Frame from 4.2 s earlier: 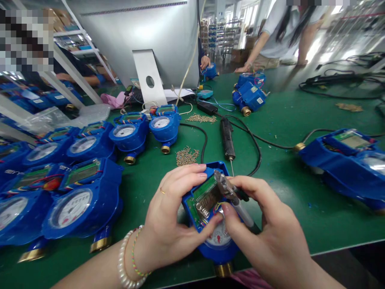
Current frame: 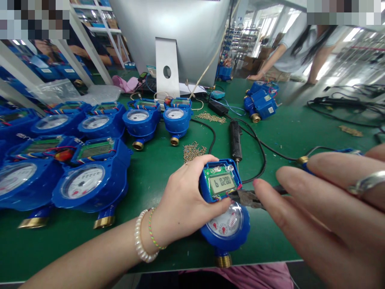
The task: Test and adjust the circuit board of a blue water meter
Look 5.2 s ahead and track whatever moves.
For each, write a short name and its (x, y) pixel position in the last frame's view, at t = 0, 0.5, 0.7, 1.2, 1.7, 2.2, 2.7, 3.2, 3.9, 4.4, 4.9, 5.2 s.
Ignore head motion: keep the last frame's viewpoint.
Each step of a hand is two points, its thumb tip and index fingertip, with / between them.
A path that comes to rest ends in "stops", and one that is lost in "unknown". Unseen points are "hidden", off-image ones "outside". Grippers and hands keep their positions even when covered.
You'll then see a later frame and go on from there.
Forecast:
LCD circuit board in blue tray: (220, 182) (222, 182) (220, 182) (220, 182) (223, 174) (219, 174) (222, 180) (222, 181) (222, 182) (221, 183) stops
dark-handled cutting pliers: hidden hidden hidden (291, 197) (299, 187) stops
left hand: (224, 196)/(219, 162) (230, 200)/(221, 162) (231, 199)/(220, 162) (237, 208)/(219, 159) (236, 210)/(218, 152) (218, 197)/(213, 148) (229, 207)/(214, 154) (233, 210)/(214, 154) (233, 216)/(216, 155) (233, 214)/(216, 156) (224, 209)/(216, 157) (223, 208)/(217, 158)

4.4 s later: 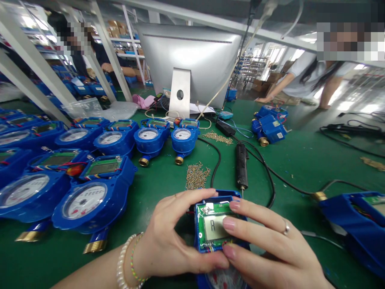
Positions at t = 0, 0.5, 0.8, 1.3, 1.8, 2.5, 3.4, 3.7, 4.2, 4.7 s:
LCD circuit board in blue tray: (221, 226) (222, 227) (222, 228) (223, 228) (223, 229) (223, 230) (220, 231) stops
left hand: (232, 271)/(218, 194) (222, 257)/(217, 194) (221, 255)/(219, 195) (229, 266)/(219, 197) (230, 277)/(220, 196) (226, 265)/(219, 196) (217, 257)/(219, 199) (222, 261)/(218, 198) (227, 265)/(219, 200) (219, 258)/(220, 199)
right hand: (235, 254)/(227, 252) (236, 249)/(234, 254) (237, 252)/(234, 254) (243, 259)/(231, 254) (237, 262)/(227, 254) (238, 257)/(230, 256) (240, 253)/(233, 260) (241, 255)/(235, 262) (241, 259)/(229, 261) (237, 261)/(225, 263)

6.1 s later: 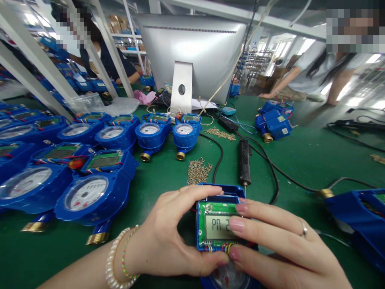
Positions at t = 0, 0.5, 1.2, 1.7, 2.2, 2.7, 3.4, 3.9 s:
left hand: (225, 256)/(224, 192) (220, 246)/(219, 191) (219, 245)/(219, 191) (218, 238)/(217, 189) (223, 239)/(219, 187) (222, 243)/(218, 188) (225, 249)/(219, 189) (222, 240)/(221, 190)
right hand: (245, 255)/(229, 255) (245, 249)/(233, 249) (242, 246)/(230, 246) (241, 243)/(227, 244) (244, 240)/(231, 238) (246, 240)/(232, 241) (245, 249)/(236, 252) (244, 243)/(231, 244)

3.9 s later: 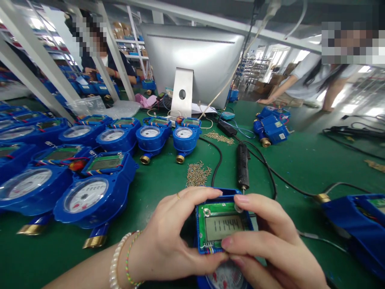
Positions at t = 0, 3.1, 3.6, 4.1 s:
LCD circuit board in blue tray: (224, 226) hidden hidden (234, 206)

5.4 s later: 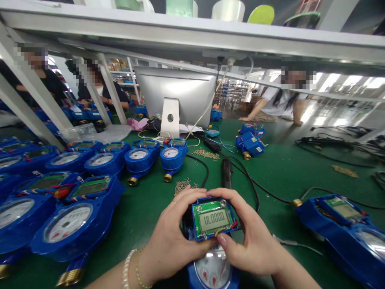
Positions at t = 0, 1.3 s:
LCD circuit board in blue tray: (214, 218) (206, 216)
right hand: (221, 234)/(212, 193) (222, 234)/(211, 235)

